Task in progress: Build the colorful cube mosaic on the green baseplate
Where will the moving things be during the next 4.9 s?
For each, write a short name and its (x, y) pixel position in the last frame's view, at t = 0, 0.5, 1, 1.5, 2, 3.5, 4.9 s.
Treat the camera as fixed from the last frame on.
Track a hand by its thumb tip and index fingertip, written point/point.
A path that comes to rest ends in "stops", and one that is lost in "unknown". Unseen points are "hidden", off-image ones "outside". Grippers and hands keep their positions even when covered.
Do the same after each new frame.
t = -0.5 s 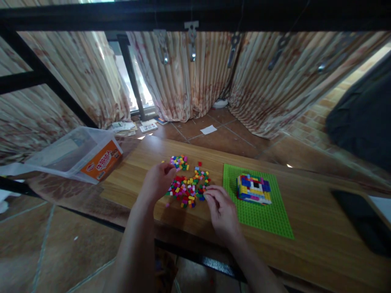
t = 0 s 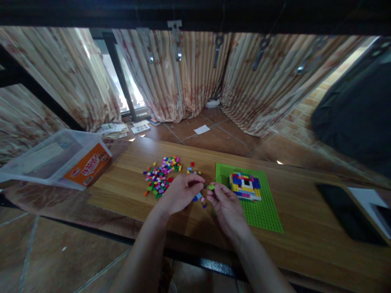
lime green brick: (211, 187) (212, 188) (264, 179) (260, 185) (255, 188) hidden hidden
left hand: (203, 187)/(208, 186) (210, 188)/(213, 190) (196, 188)/(200, 187) (196, 180)/(198, 183) (199, 181)/(199, 185) (191, 180)/(193, 185) (160, 167)/(165, 168)
right hand: (214, 185)/(212, 187) (212, 189)/(213, 187) (263, 179)/(261, 175) (263, 187)/(258, 184) (259, 188)/(254, 189) (252, 180)/(253, 179) (197, 197)/(193, 193)

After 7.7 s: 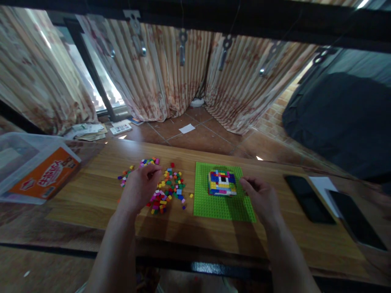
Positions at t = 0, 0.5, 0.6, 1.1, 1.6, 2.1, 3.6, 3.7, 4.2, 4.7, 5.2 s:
small yellow brick: (242, 180) (230, 183) (230, 183) hidden hidden hidden hidden hidden hidden hidden hidden
left hand: (160, 172)/(163, 172) (159, 173)/(162, 172) (159, 173)/(162, 172) (157, 173)/(160, 173) (141, 187)/(147, 186) (144, 189)/(151, 189) (161, 198)/(165, 201) stops
right hand: (238, 180)/(238, 180) (231, 179)/(231, 175) (231, 179)/(230, 175) (239, 177)/(233, 178) (239, 179)/(234, 180) (238, 180)/(234, 184) (236, 181)/(233, 185) (235, 182)/(234, 185) (234, 182)/(232, 182) stops

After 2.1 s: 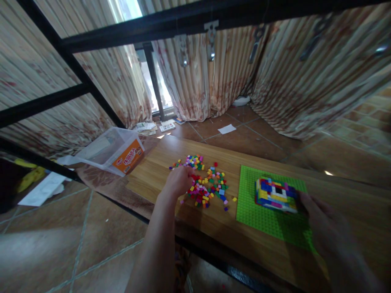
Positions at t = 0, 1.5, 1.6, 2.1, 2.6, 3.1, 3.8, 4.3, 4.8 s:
left hand: (189, 180)/(194, 181) (204, 192)/(207, 195) (204, 193)/(207, 195) (204, 190)/(208, 194) (206, 193)/(211, 194) (205, 192)/(210, 195) (171, 186)/(172, 184) (171, 182)/(173, 183) (235, 197)/(238, 196)
right hand: (300, 193)/(291, 197) (298, 194)/(292, 198) (297, 195)/(293, 198) (295, 195)/(289, 195) (294, 195)/(289, 194) (295, 195)/(289, 194) (295, 197)/(290, 198) (299, 195)/(293, 195) (248, 192)/(242, 188)

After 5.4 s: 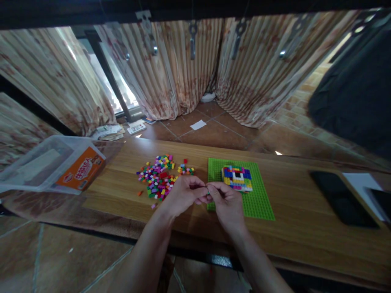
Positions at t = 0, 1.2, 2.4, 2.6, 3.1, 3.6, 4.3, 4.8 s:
dark green brick: (206, 188) (229, 176) hidden hidden hidden hidden hidden hidden
left hand: (212, 190)/(208, 193) (227, 177)/(231, 176) (228, 178)/(232, 176) (227, 177)/(232, 175) (226, 175)/(227, 171) (215, 169)/(216, 164) (141, 195)/(144, 193) (147, 197)/(152, 192)
right hand: (208, 185)/(205, 189) (262, 178)/(256, 178) (234, 174)/(250, 169) (233, 173)/(248, 167) (233, 171)/(246, 167) (241, 170)/(246, 168) (238, 177)/(238, 167) (242, 183)/(240, 172)

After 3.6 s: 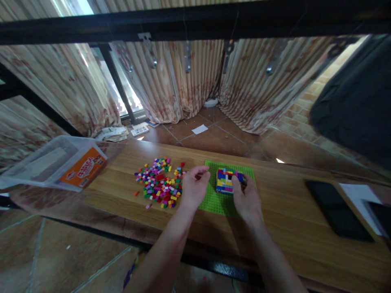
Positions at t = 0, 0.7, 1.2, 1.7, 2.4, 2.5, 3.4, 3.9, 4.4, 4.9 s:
lime green brick: hidden hidden hidden (158, 180) (225, 185) (225, 186) (224, 186) (224, 186) hidden hidden
left hand: (208, 173)/(210, 169) (137, 196)/(140, 194) (142, 198)/(148, 193) (159, 186)/(158, 184) (225, 189)/(227, 186) (225, 190)/(227, 186) (220, 186)/(224, 187) (220, 186)/(223, 189) (220, 186)/(224, 190) (208, 178)/(212, 181)
right hand: (234, 176)/(241, 174) (232, 183)/(233, 172) (235, 188)/(235, 178) (238, 183)/(238, 175) (230, 188)/(225, 184) (229, 188)/(224, 186) (228, 188)/(226, 188) (231, 184)/(236, 174) (227, 184)/(233, 173) (240, 180)/(243, 174)

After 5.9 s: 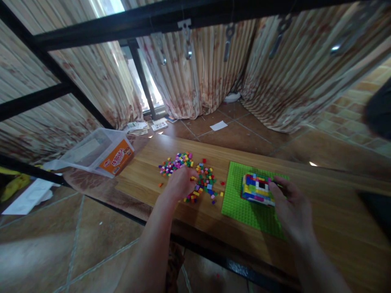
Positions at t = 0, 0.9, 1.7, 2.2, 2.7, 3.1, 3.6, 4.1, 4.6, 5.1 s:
small purple brick: hidden hidden (251, 188) (252, 191) (295, 193) (281, 193) (277, 195) (277, 193) hidden hidden
left hand: (191, 183)/(198, 180) (203, 182)/(206, 183) (250, 192)/(251, 187) (255, 193)/(252, 192) (208, 180)/(210, 184) (210, 180)/(213, 182) (246, 195)/(254, 180) stops
right hand: (270, 182)/(270, 178) (271, 181)/(271, 178) (257, 189)/(253, 182) (253, 193)/(251, 192) (292, 192)/(291, 192) (281, 192)/(278, 194) (274, 196)/(276, 194) (274, 194)/(277, 192) (285, 188)/(278, 192) (275, 188)/(274, 191)

